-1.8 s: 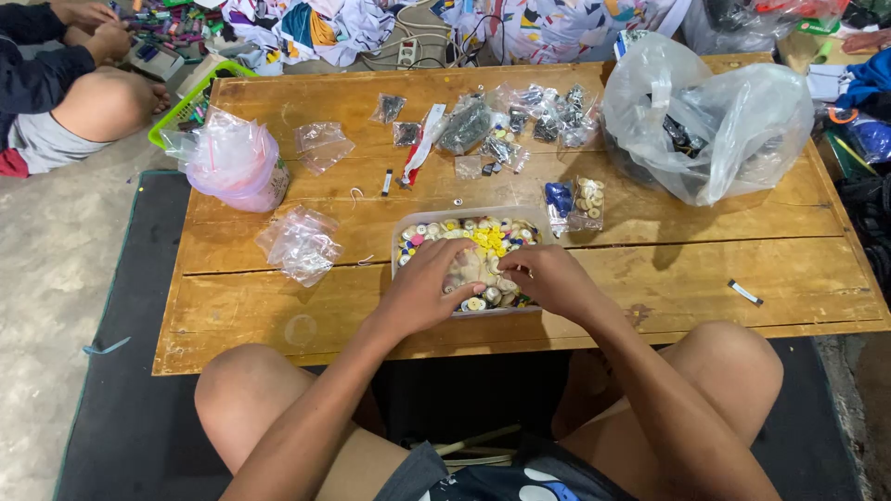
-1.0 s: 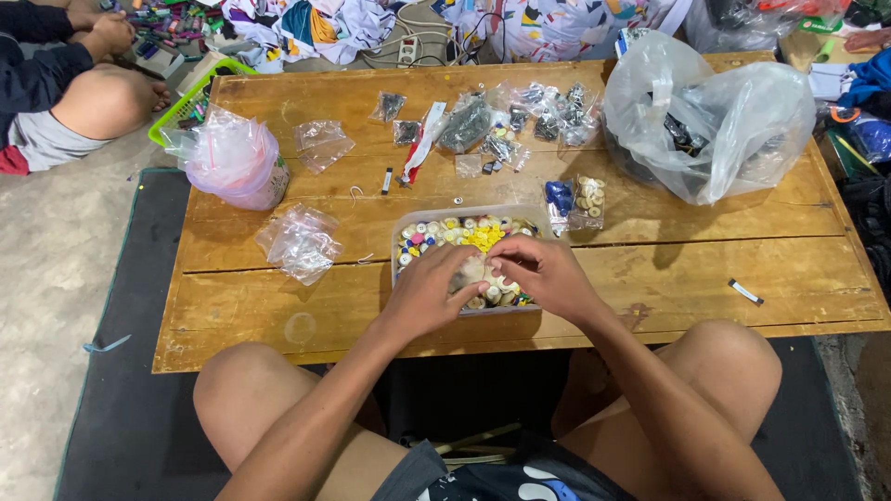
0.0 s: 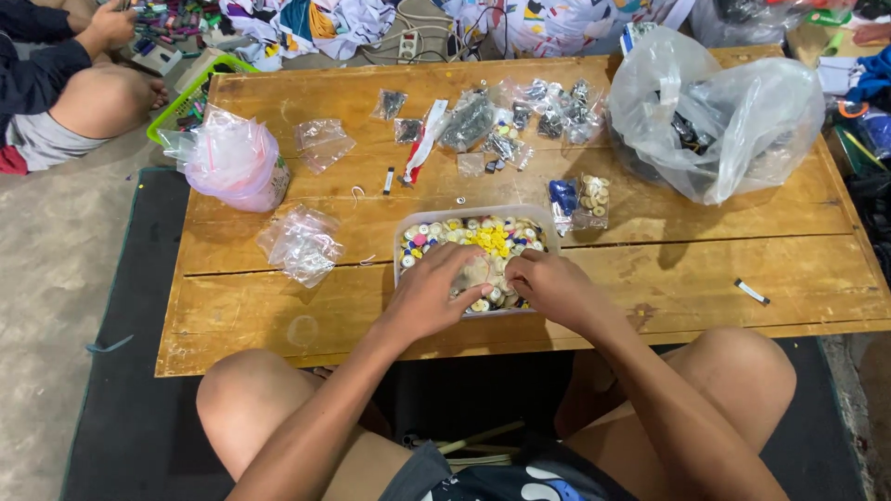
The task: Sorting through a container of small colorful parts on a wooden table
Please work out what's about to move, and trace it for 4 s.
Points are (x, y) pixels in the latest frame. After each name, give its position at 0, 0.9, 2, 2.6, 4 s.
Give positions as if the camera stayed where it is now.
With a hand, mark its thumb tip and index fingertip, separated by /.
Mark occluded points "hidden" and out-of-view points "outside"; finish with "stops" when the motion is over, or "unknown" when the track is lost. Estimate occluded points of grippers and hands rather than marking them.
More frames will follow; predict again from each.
left hand: (482, 290)/(485, 253) (474, 274)/(483, 253) (483, 286)/(485, 251) stops
right hand: (515, 284)/(512, 281) (518, 272)/(503, 262) (503, 268)/(485, 261) (512, 278)/(506, 264) (520, 249)/(512, 243)

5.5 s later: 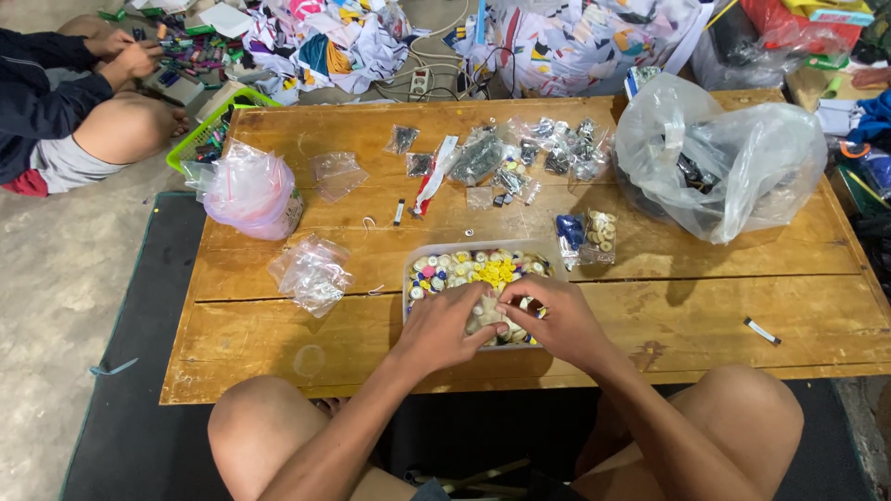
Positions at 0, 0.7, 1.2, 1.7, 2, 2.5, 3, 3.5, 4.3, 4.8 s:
left hand: (495, 328)/(494, 291) (493, 323)/(492, 289) (492, 324)/(491, 289) (490, 318)/(491, 286) (494, 324)/(492, 287) (492, 315)/(495, 293) (485, 314)/(480, 282) (486, 315)/(479, 279) (471, 302)/(478, 293) (478, 307)/(477, 289)
right hand: (502, 307)/(499, 301) (523, 315)/(518, 306) (523, 315)/(519, 307) (522, 287)/(508, 278) (506, 299)/(506, 289) (518, 287)/(516, 278) (519, 311)/(513, 305) (519, 290)/(511, 276) (516, 301)/(506, 291) (521, 308)/(512, 303)

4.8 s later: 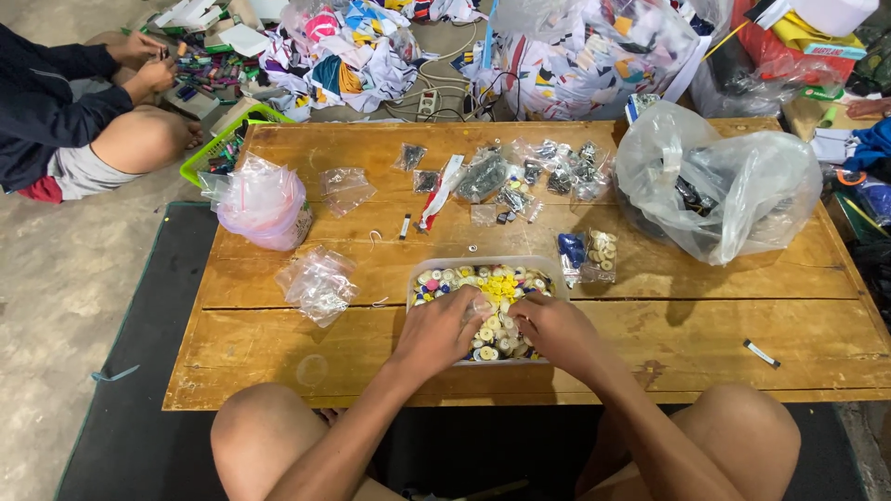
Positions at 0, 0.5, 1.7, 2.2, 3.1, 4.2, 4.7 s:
left hand: (479, 319)/(479, 302) (495, 337)/(491, 308) (489, 328)/(484, 298) (488, 330)/(484, 305) (491, 336)/(486, 302) (486, 316)/(482, 288) (485, 329)/(484, 295)
right hand: (521, 321)/(513, 317) (518, 321)/(505, 314) (535, 321)/(523, 302) (532, 309)/(520, 294) (508, 307)/(502, 293) (520, 323)/(511, 319) (522, 303)/(509, 288)

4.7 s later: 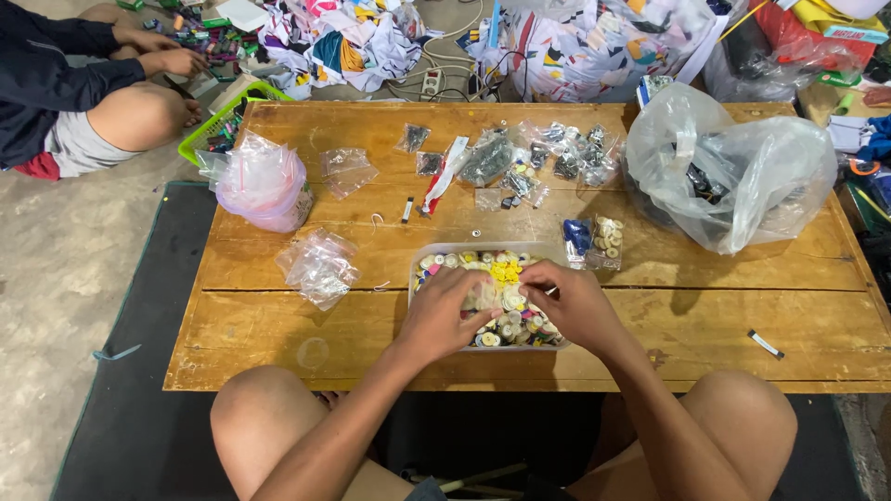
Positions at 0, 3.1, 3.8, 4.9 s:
clear plastic tub of colorful buttons: (489, 296) (489, 296) (504, 291) (540, 291)
small clear zip bag for buttons: (482, 298) (482, 265) (506, 273) (530, 270)
left hand: (490, 316)/(490, 282) (508, 270)/(502, 252) (537, 280)/(523, 262) (548, 277)/(541, 258)
right hand: (528, 290)/(515, 275) (855, 364)/(866, 376) (581, 312)/(579, 256) (599, 295)/(591, 285)

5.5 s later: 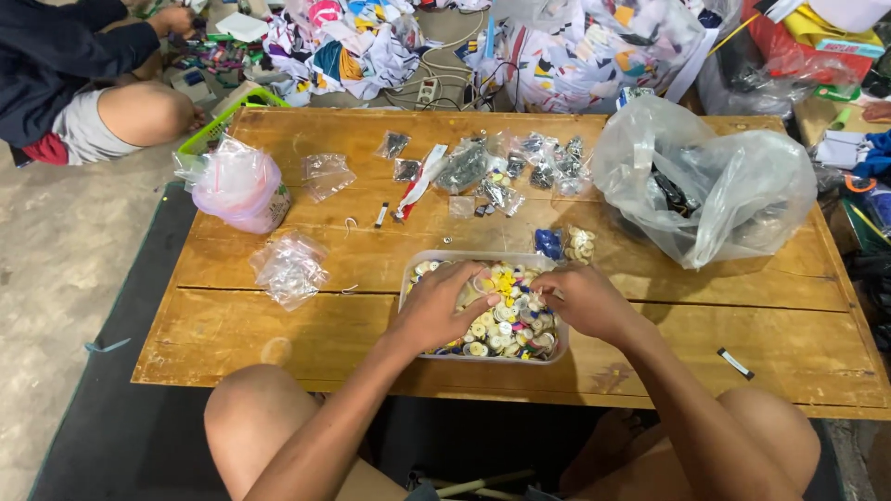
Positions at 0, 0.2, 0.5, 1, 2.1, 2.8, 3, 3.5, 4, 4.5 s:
small clear zip bag for buttons: (476, 289) (477, 291) (482, 304) (474, 295) (489, 305) (481, 299) (468, 291) (457, 295) (469, 294) (490, 316)
left hand: (492, 302)/(487, 277) (493, 305)/(487, 276) (494, 317)/(488, 287) (490, 298)/(489, 284) (496, 317)/(488, 289) (492, 303)/(490, 302) (491, 293)/(482, 292) (487, 286)/(466, 305) (491, 306)/(474, 295) (493, 331)/(496, 306)
right hand: (545, 296)/(535, 294) (544, 289)/(531, 282) (518, 302)/(509, 277) (549, 282)/(542, 261) (518, 298)/(516, 285) (526, 285)/(517, 283) (526, 284)/(515, 280) (528, 324)/(528, 317) (536, 298)/(530, 292) (532, 302)/(526, 294)

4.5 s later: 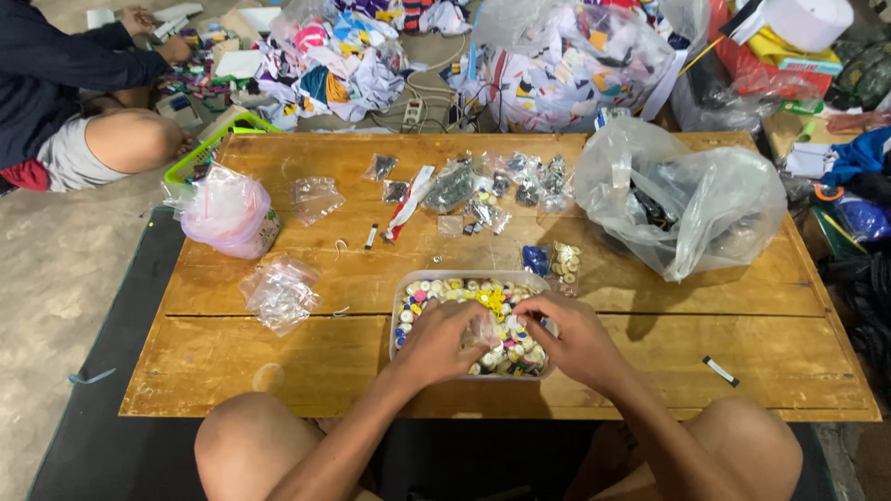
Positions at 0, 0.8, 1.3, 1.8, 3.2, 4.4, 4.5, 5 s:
small clear zip bag for buttons: (480, 333) (475, 325) (469, 324) (480, 330) (465, 307) (486, 348) (481, 340) (477, 339)
left hand: (483, 347)/(486, 323) (495, 334)/(486, 319) (490, 335)/(478, 319) (491, 350)/(486, 321) (465, 342)/(466, 280) (271, 255)/(259, 228) (272, 253)/(260, 227) (251, 259)/(250, 254)
right hand: (521, 318)/(514, 310) (535, 347)/(531, 342) (534, 336)/(536, 340) (512, 333)/(499, 325) (508, 341)/(497, 329) (488, 341)/(485, 339) (487, 342)/(486, 342) (484, 334)/(481, 333)

